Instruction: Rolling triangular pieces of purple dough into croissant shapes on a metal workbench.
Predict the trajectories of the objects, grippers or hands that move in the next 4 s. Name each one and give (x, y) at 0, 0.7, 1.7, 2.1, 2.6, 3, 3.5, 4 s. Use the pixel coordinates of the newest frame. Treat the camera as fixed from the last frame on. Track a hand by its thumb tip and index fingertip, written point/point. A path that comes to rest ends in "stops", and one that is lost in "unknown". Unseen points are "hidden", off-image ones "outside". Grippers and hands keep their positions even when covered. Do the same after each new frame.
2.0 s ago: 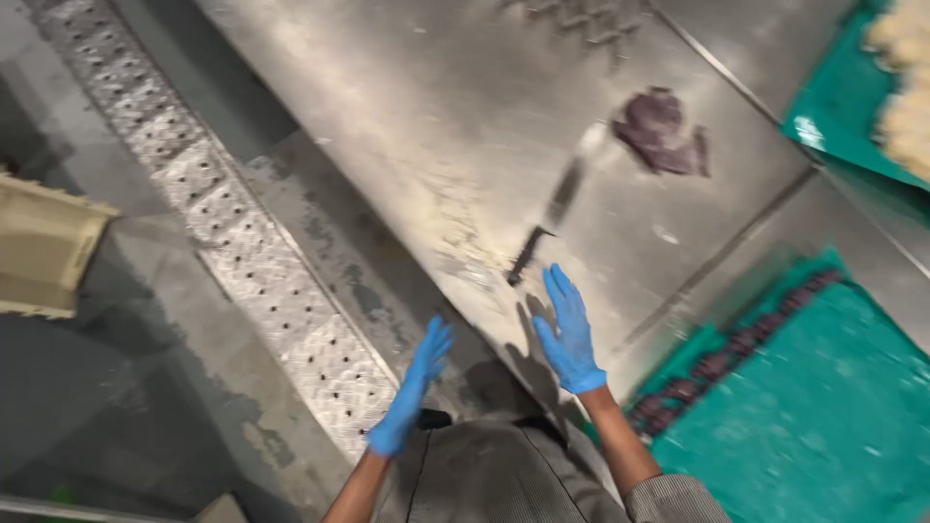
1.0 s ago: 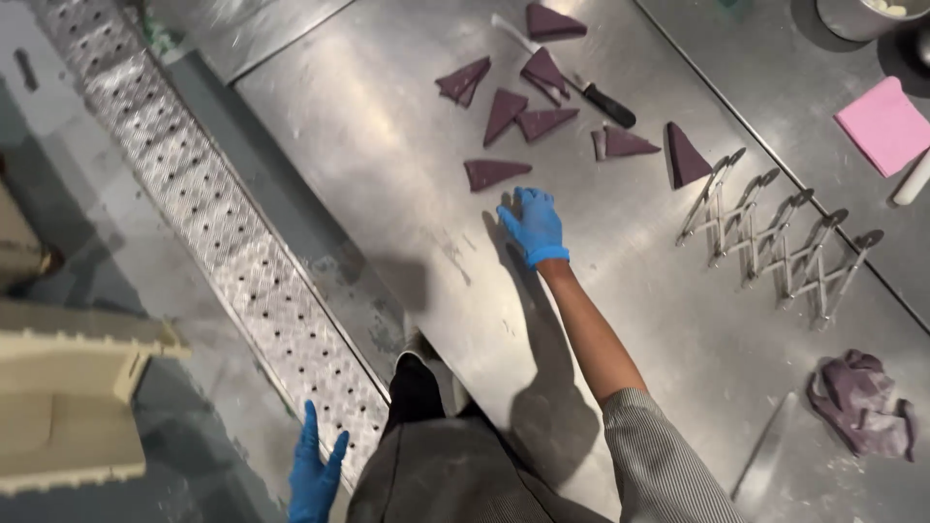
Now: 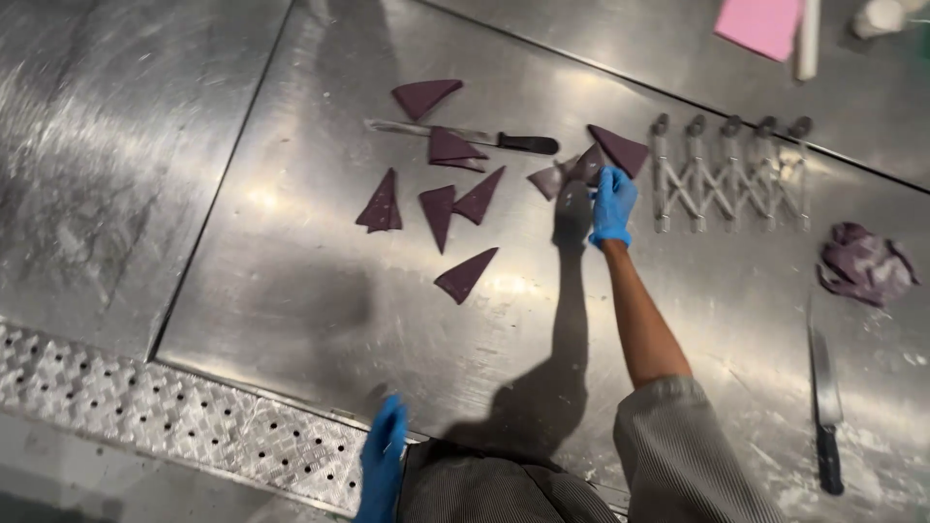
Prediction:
purple dough triangle: (584, 166) (605, 417) (608, 393) (615, 383) (612, 364) (614, 370) (612, 366) (600, 367)
left hand: (401, 423)/(395, 400) (583, 408)/(589, 399) (608, 467)/(609, 416) (609, 466)/(607, 413) (598, 471)/(601, 419) (602, 462)/(611, 415) (564, 404)/(572, 390) (555, 392)/(553, 390)
right hand: (600, 169)/(596, 173) (640, 419)/(603, 411) (595, 372)/(588, 368) (616, 335)/(608, 331) (622, 277)/(614, 280) (631, 273)/(624, 273) (607, 420)/(612, 400) (602, 411)/(595, 399)

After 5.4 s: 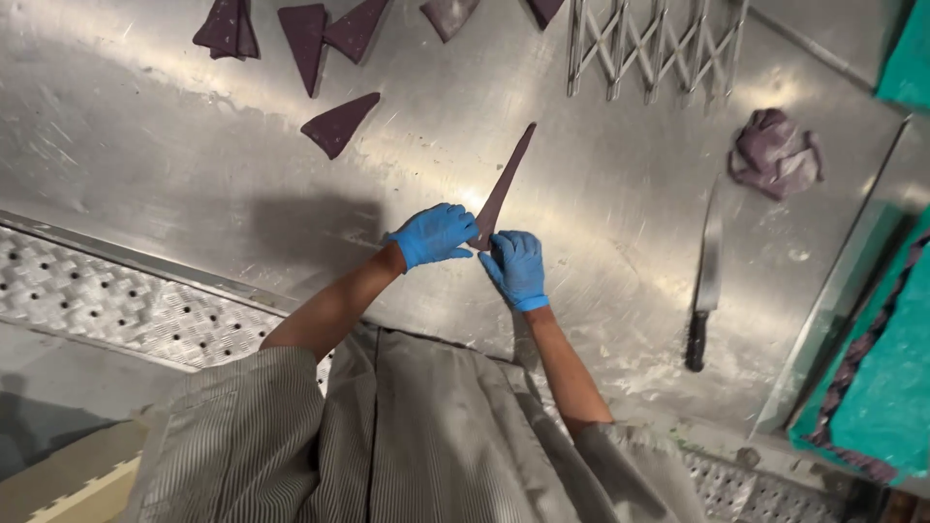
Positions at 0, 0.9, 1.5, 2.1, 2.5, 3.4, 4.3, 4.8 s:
purple dough triangle: (497, 200) (505, 190) (503, 186) (505, 186) (509, 176) (540, 213) (702, 494) outside
left hand: (465, 255)/(464, 234) (482, 235)/(474, 222) (473, 230)/(476, 224) (478, 220)/(494, 207) (480, 224)/(510, 195) (538, 207)/(555, 214) (704, 499)/(709, 480) outside
right hand: (483, 255)/(494, 238) (489, 235)/(504, 230) (483, 239)/(490, 225) (487, 228)/(498, 210) (489, 216)/(500, 207) (531, 227)/(556, 171) (713, 518)/(744, 478) outside

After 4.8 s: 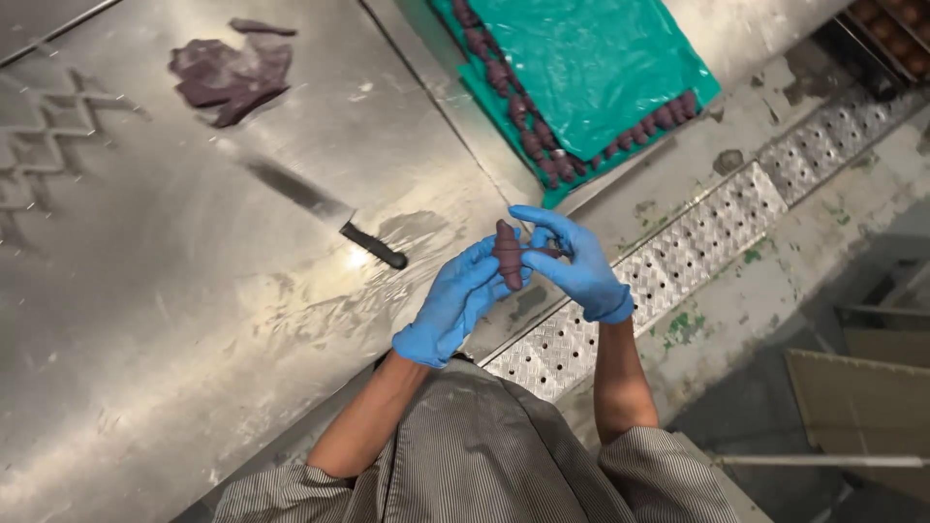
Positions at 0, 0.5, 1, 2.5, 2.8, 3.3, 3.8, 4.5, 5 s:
purple dough triangle: (507, 256) (551, 126) (593, 51) (664, 16) hidden hidden hidden hidden (381, 160)
flour-dusted purple dough triangle: outside outside outside outside outside outside outside outside (130, 392)
left hand: (490, 257)/(512, 238) (510, 176)/(530, 160) (545, 128)/(555, 116) (527, 130)/(533, 139) (503, 183)/(457, 182) (345, 348)/(331, 325) (193, 506)/(164, 500) (147, 497)/(143, 482) (208, 362)/(223, 340)
right hand: (524, 259)/(516, 211) (542, 171)/(533, 128) (583, 112)/(576, 85) (615, 84)/(633, 62) (633, 53)/(631, 31) (289, 300)/(277, 287) (53, 294)/(49, 265) (30, 232)/(48, 229) (180, 409)/(179, 393)

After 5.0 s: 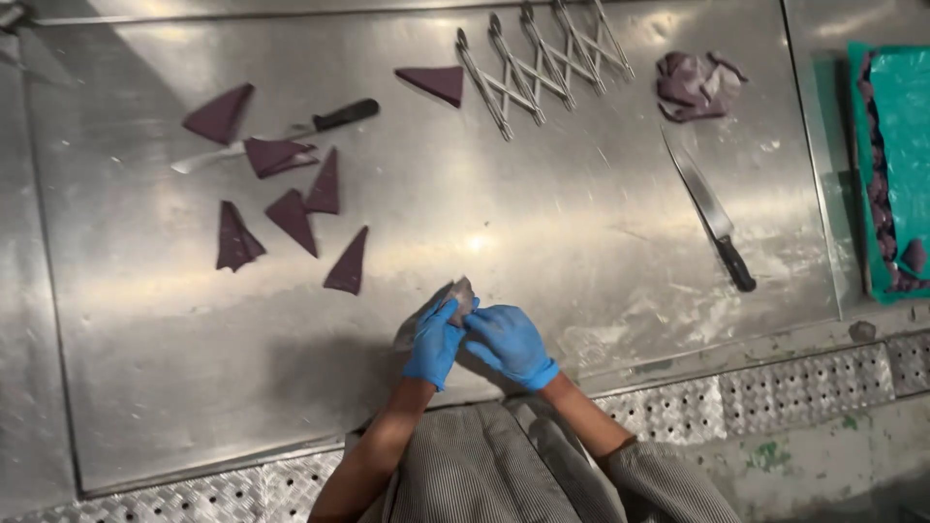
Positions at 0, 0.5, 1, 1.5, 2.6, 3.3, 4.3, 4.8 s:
flour-dusted purple dough triangle: (461, 299) (498, 297) (489, 285) (485, 271) stops
left hand: (452, 300)/(461, 287) (497, 307)/(494, 295) (519, 329)/(496, 302) (532, 324)/(503, 283) (506, 322)/(484, 283) (471, 311)/(470, 307) (491, 304)/(484, 298) (489, 313)/(475, 305)
right hand: (470, 336)/(470, 321) (494, 269)/(480, 279) (481, 262)/(471, 266) (476, 243)/(466, 249) (481, 226)/(481, 209) (508, 301)/(504, 294) (496, 306)/(496, 291) (499, 305)/(501, 291)

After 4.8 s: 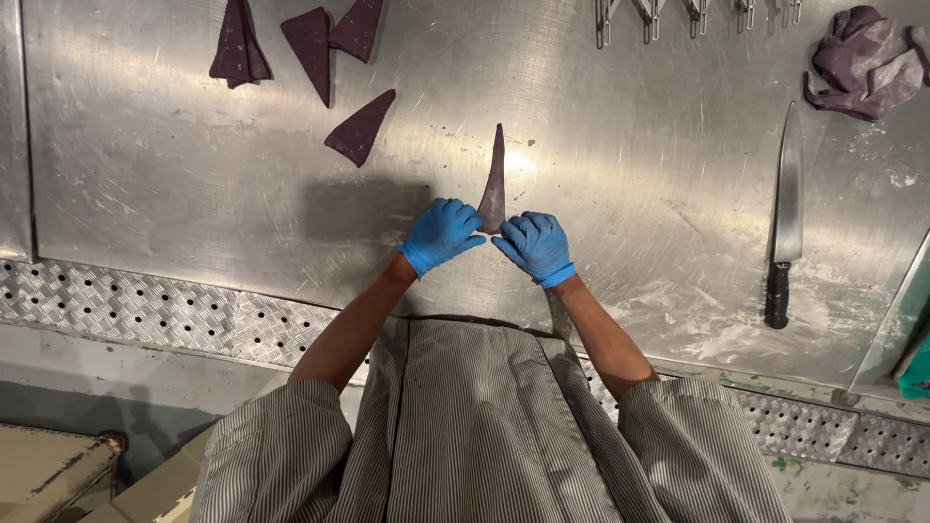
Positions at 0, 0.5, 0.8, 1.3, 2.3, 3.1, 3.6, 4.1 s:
flour-dusted purple dough triangle: (493, 195) (494, 189) (493, 188) (493, 186) (495, 180) (505, 156) (546, 179) (561, 233)
left hand: (482, 241)/(471, 226) (490, 231)/(474, 220) (491, 224)/(473, 208) (489, 223)/(480, 213) (495, 203)/(494, 186) (491, 157)/(507, 154) (534, 179)/(548, 167) (541, 206)/(560, 186)
right hand: (496, 238)/(505, 225) (492, 231)/(508, 222) (490, 234)/(504, 217) (494, 227)/(499, 212) (495, 207)/(502, 186) (518, 171)/(529, 116) (552, 185)/(574, 124) (571, 217)/(602, 164)

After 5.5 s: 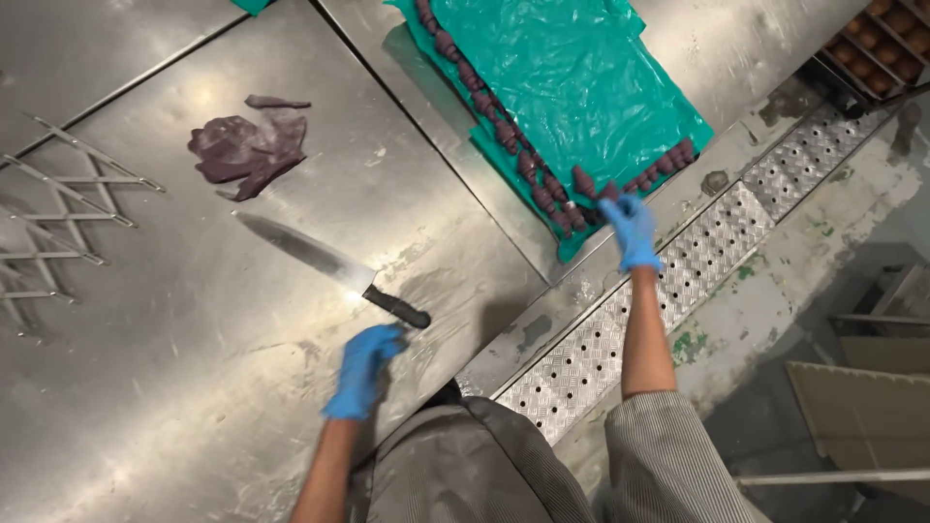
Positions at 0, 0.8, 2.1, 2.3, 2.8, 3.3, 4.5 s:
flour-dusted purple dough triangle: (609, 195) (612, 155) (612, 155) (612, 155) (612, 155) hidden hidden
purple dough triangle: outside outside outside outside outside outside (215, 499)
left hand: (378, 359)/(400, 330) (216, 383)/(237, 379) (80, 230)/(65, 224) (79, 242)/(60, 233) (84, 244)/(74, 240) (2, 239)/(10, 229) (331, 426)/(334, 416)
right hand: (603, 203)/(614, 203) (659, 164)/(665, 156) (347, 344)/(349, 346) (343, 347)/(344, 349) (335, 349)/(335, 350) (336, 365)/(340, 363) (277, 403)/(275, 410)

